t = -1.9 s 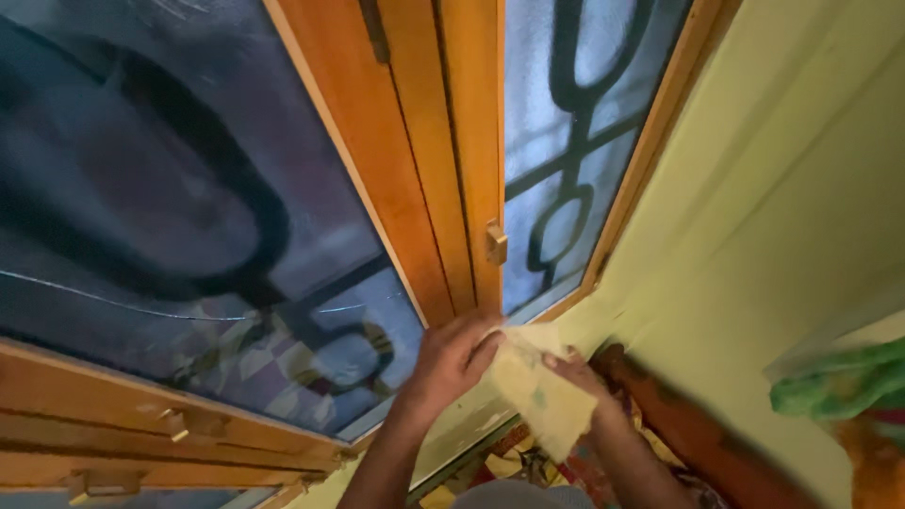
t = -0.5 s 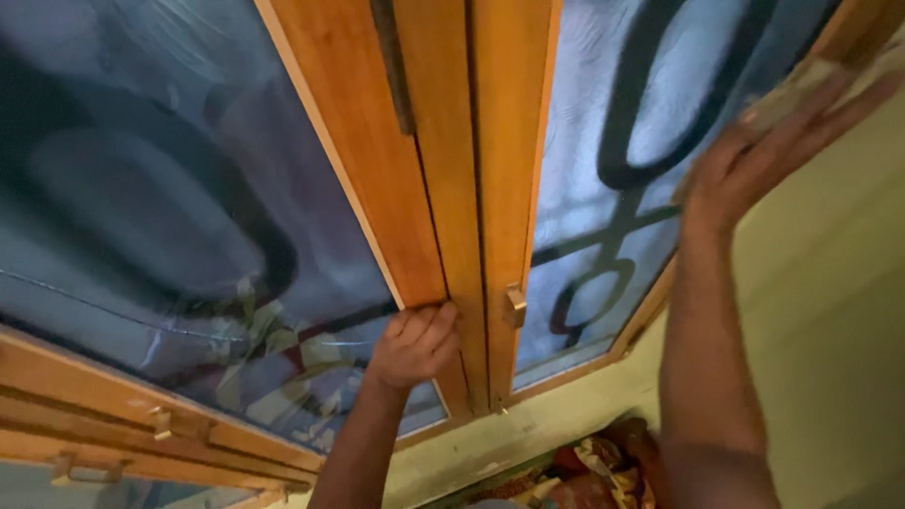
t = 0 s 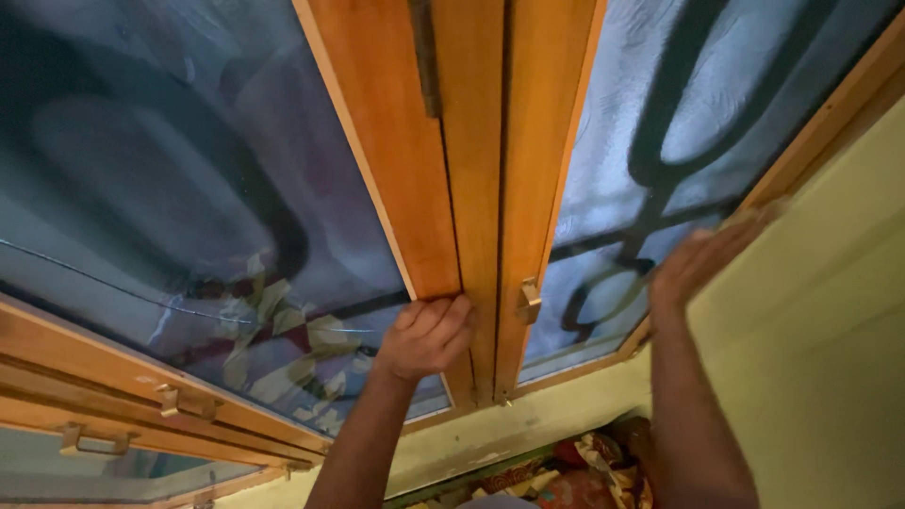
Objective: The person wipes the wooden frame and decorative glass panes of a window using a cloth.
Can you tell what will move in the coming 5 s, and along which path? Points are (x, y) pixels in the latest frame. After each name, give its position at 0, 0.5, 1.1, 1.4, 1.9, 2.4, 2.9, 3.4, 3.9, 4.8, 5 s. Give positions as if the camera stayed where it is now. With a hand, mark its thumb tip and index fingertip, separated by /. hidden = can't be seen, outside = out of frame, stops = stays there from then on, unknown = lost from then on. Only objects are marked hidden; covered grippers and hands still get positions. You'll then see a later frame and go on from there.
pale yellow cloth: (742, 222) (699, 234) (607, 92) (566, 235) (693, 185) (846, 52) (728, 227) (686, 265) (708, 78) (786, 144) (733, 205)
right hand: (722, 220)/(779, 203) (655, 246)/(706, 231) (541, 233)/(552, 124) (538, 315)/(523, 251) (626, 221)/(688, 181) (769, 98)/(862, 22) (697, 235)/(746, 210) (654, 264)/(697, 264) (602, 163)/(683, 73) (703, 174)/(782, 138) (669, 226)/(732, 205)

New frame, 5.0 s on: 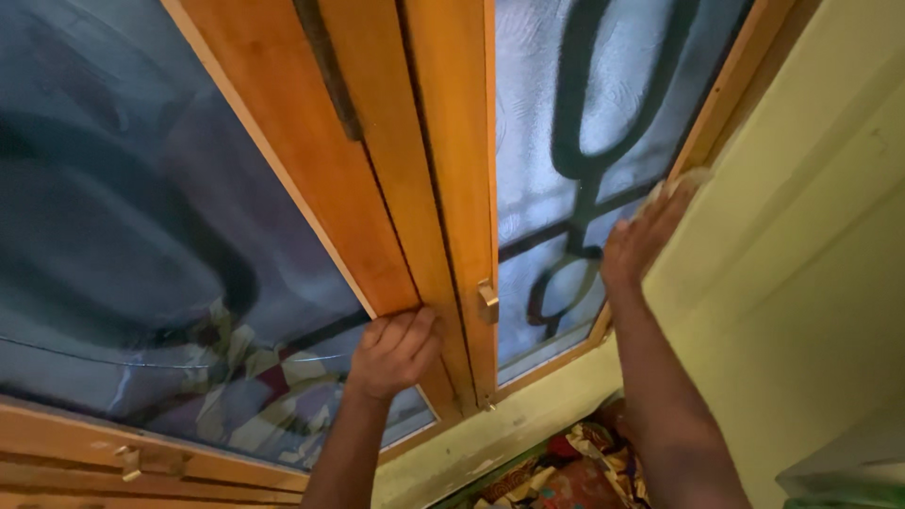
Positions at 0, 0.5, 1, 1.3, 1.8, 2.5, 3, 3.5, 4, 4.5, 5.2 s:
pale yellow cloth: (676, 188) (636, 252) (633, 124) (529, 151) (527, 260) (521, 338) (429, 383) (432, 292) (466, 266) (481, 334) (510, 357)
left hand: (430, 323)/(433, 326) (431, 327)/(434, 327) (433, 325)/(434, 326) (430, 335)/(430, 331) (437, 331)/(438, 326) (471, 402)/(469, 383) (432, 411)/(420, 368) (432, 312)/(407, 274) (476, 280)/(504, 236) (487, 358)/(511, 324) (501, 373)/(504, 358)
right hand: (621, 215)/(675, 188) (593, 261)/(641, 248) (569, 191)/(615, 117) (496, 264)/(474, 179) (512, 328)/(505, 275) (514, 346)/(532, 319) (459, 424)/(446, 380) (499, 366)/(500, 334) (515, 371)/(517, 340) (507, 354)/(503, 347) (505, 391)/(519, 359)

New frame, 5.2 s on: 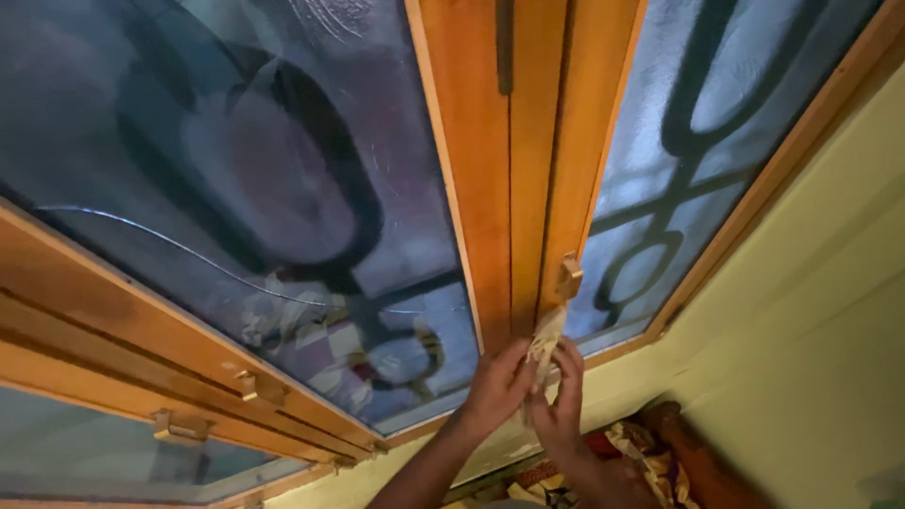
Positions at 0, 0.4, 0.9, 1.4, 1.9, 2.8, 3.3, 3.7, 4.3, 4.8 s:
pale yellow cloth: (544, 346) (527, 286) (513, 317) (537, 290) (525, 339) (606, 291) (551, 321) (518, 305) (498, 288) (506, 284)
left hand: (534, 360)/(538, 347) (513, 346)/(495, 305) (475, 377)/(473, 351) (468, 386)/(469, 361) (469, 391)/(473, 367) (458, 401)/(461, 378) (439, 410)/(442, 387) (419, 414)/(423, 393) (399, 422)/(406, 402) (398, 417)/(402, 397)
right hand: (536, 379)/(554, 349) (493, 304)/(525, 268) (498, 311)/(552, 293) (541, 288)/(583, 283) (555, 316)/(567, 307) (625, 278)/(646, 274) (568, 312)/(592, 297) (520, 300)/(558, 289) (476, 285)/(522, 268) (472, 281)/(516, 255)

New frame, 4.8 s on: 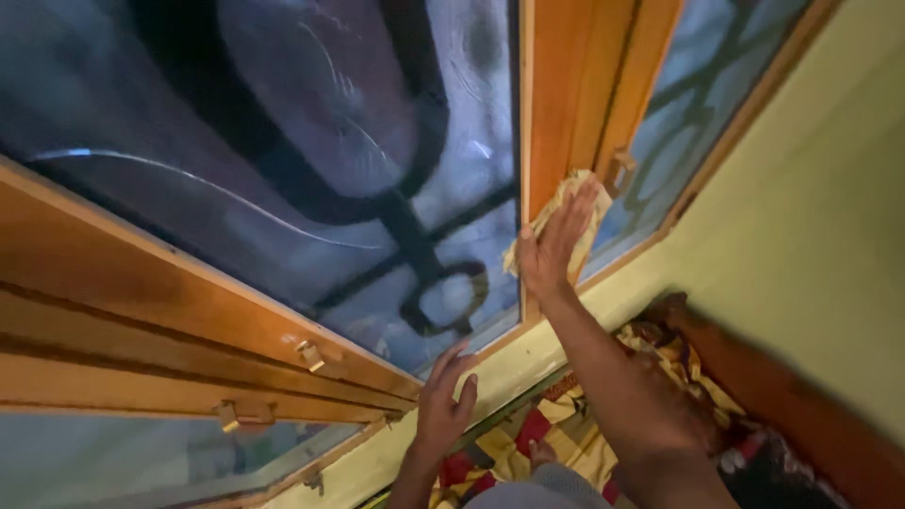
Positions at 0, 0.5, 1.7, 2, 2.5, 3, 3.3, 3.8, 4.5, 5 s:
pale yellow cloth: (563, 219) (569, 224) (585, 222) (515, 270) (443, 336) (467, 330) (485, 291) (491, 271) (492, 268) (498, 276)
left hand: (471, 378)/(470, 358) (465, 365)/(461, 340) (401, 390)/(395, 374) (460, 385)/(447, 356) (444, 337)/(436, 308) (480, 345)/(462, 311) (497, 314)/(486, 298) (499, 293)/(501, 290) stops
right hand: (524, 224)/(569, 187) (529, 238)/(599, 200) (560, 240)/(615, 207) (500, 299)/(523, 254) (458, 369)/(440, 306) (504, 364)/(480, 310) (523, 334)/(503, 288) unknown

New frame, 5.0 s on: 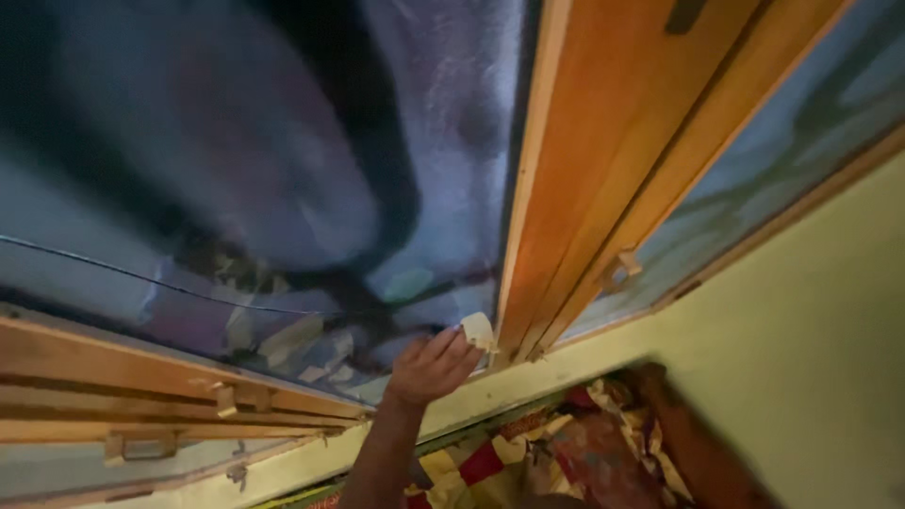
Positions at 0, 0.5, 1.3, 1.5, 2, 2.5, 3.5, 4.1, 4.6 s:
pale yellow cloth: (477, 334) (496, 337) (505, 326) (505, 336) (513, 339) (505, 349) (485, 337) (460, 392) (407, 433)
left hand: (476, 350)/(474, 343) (492, 349)/(491, 356) (496, 342)/(503, 337) (497, 355)/(503, 346) (507, 357)/(507, 350) (503, 363)/(497, 358) (481, 356)/(484, 346) (465, 401)/(454, 382) (428, 435)/(420, 420)

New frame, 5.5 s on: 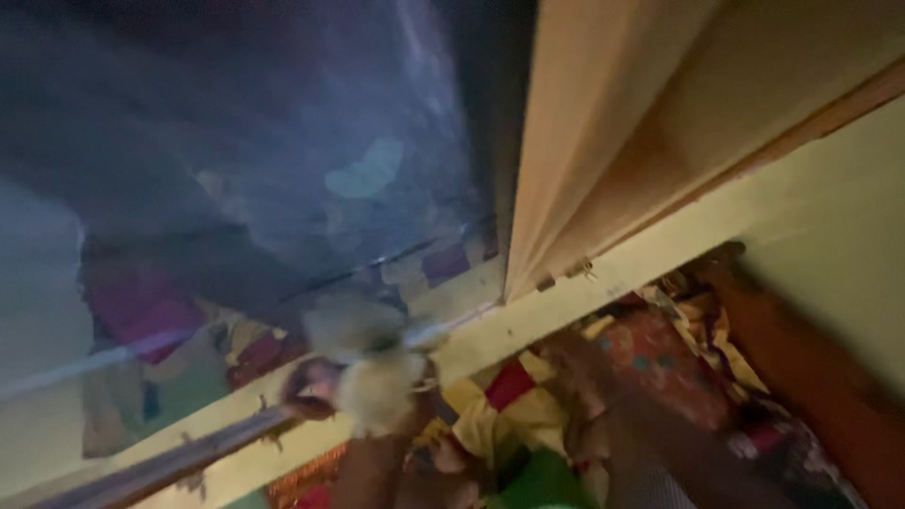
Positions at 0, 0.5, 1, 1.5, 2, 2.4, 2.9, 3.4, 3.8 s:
pale yellow cloth: (379, 393) (500, 323) (496, 235) (488, 243) (404, 307) (398, 324) (354, 329) (338, 333) (366, 304)
left hand: (453, 373)/(435, 343) (495, 344)/(483, 311) (478, 268)/(475, 242) (499, 275)/(499, 252) (422, 324)/(417, 306) (415, 338)/(408, 322) (375, 352)/(365, 325) (370, 343)/(347, 328) (413, 322)/(398, 301)

